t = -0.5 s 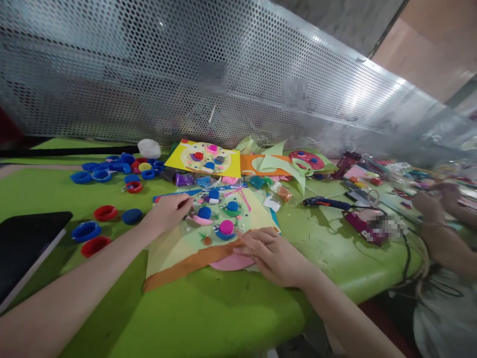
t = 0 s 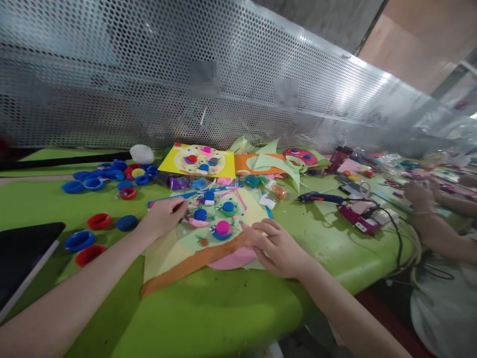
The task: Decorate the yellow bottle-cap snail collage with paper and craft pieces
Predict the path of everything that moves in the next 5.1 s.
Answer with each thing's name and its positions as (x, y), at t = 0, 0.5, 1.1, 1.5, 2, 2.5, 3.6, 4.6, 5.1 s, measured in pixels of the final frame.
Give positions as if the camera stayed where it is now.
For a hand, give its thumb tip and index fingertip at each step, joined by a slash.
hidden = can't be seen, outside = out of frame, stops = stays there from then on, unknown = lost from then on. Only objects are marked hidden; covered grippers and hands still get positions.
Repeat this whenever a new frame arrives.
left hand: (188, 203)/(184, 213) (188, 204)/(185, 213) (189, 203)/(185, 212) (188, 203)/(185, 212) (188, 203)/(185, 212) (187, 202)/(185, 212) (190, 204)/(186, 197) (185, 204)/(175, 195) (185, 204)/(175, 196)
right hand: (257, 246)/(239, 228) (256, 246)/(238, 225) (250, 252)/(230, 235) (258, 242)/(238, 220) (252, 246)/(230, 225) (256, 248)/(237, 220) (273, 207)/(267, 193) (263, 236)/(246, 220) (271, 231)/(255, 217)

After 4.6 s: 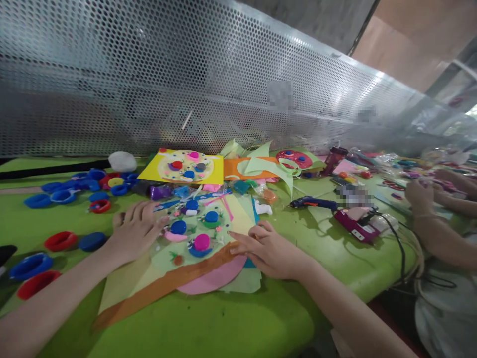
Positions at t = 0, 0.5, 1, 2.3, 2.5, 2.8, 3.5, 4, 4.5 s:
left hand: (164, 216)/(157, 205) (164, 216)/(157, 206) (165, 216)/(157, 206) (164, 215)/(157, 206) (164, 215)/(157, 205) (165, 215)/(157, 205) (165, 215)/(159, 206) (162, 213)/(155, 198) (164, 217)/(163, 220)
right hand: (248, 252)/(229, 234) (258, 245)/(240, 230) (255, 249)/(235, 230) (263, 243)/(242, 224) (266, 240)/(248, 219) (266, 238)/(249, 216) (260, 246)/(236, 229) (264, 220)/(260, 207) (258, 187)/(262, 181)

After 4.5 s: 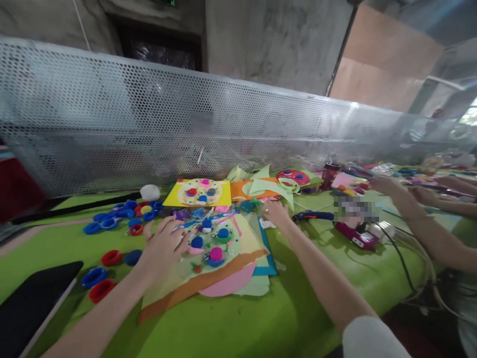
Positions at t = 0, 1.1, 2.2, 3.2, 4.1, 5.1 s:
small clear bag of orange sequins: (266, 209) (217, 254) (212, 266) (209, 260) (217, 275) (224, 288)
left hand: (187, 233)/(185, 236) (214, 261)/(215, 271) (218, 269)/(213, 255) (212, 263)/(212, 250) (218, 267)/(211, 262) (218, 270)/(212, 287)
right hand: (262, 204)/(264, 198) (219, 252)/(228, 264) (220, 254)/(208, 254) (222, 258)/(215, 256) (228, 265)/(221, 225) (233, 276)/(215, 237)

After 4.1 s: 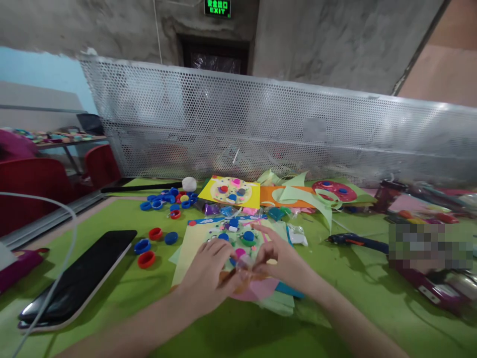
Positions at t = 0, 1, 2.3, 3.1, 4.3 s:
small clear bag of orange sequins: (242, 277) (248, 294) (289, 222) stops
left hand: (244, 269)/(237, 262) (244, 273)/(236, 288) (213, 221)/(215, 219) (211, 222)/(212, 223) (211, 224)/(212, 222)
right hand: (254, 270)/(251, 227) (258, 284)/(245, 238) (295, 239)/(291, 233) (305, 278)/(278, 259) (300, 277)/(282, 252)

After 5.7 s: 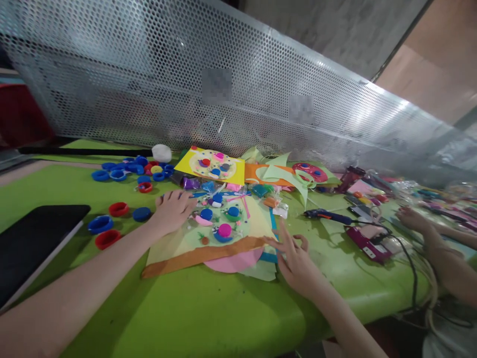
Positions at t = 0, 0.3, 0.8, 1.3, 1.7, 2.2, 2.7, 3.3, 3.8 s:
right hand: (280, 251)/(281, 218) (275, 256)/(271, 220) (278, 251)/(266, 219) (286, 252)/(267, 222) (292, 249)/(271, 223) (301, 246)/(282, 221) (288, 251)/(261, 229) (295, 247)/(273, 225) (302, 248)/(281, 224)

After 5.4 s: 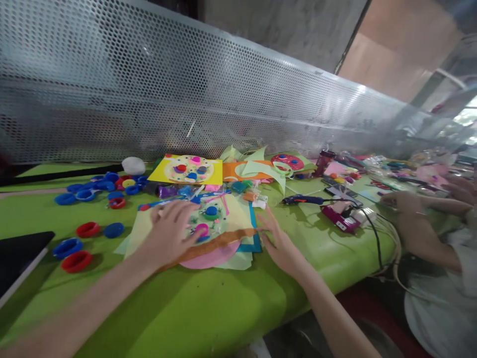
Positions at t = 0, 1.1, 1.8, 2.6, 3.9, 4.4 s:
left hand: (199, 225)/(196, 208) (249, 239)/(244, 218) (244, 227)/(241, 224) (242, 228)/(241, 225) (243, 229)/(241, 228) (238, 231)/(241, 224)
right hand: (263, 234)/(267, 204) (260, 219)/(249, 201) (270, 246)/(250, 227) (273, 250)/(251, 219) (266, 239)/(255, 213) (260, 240)/(241, 213)

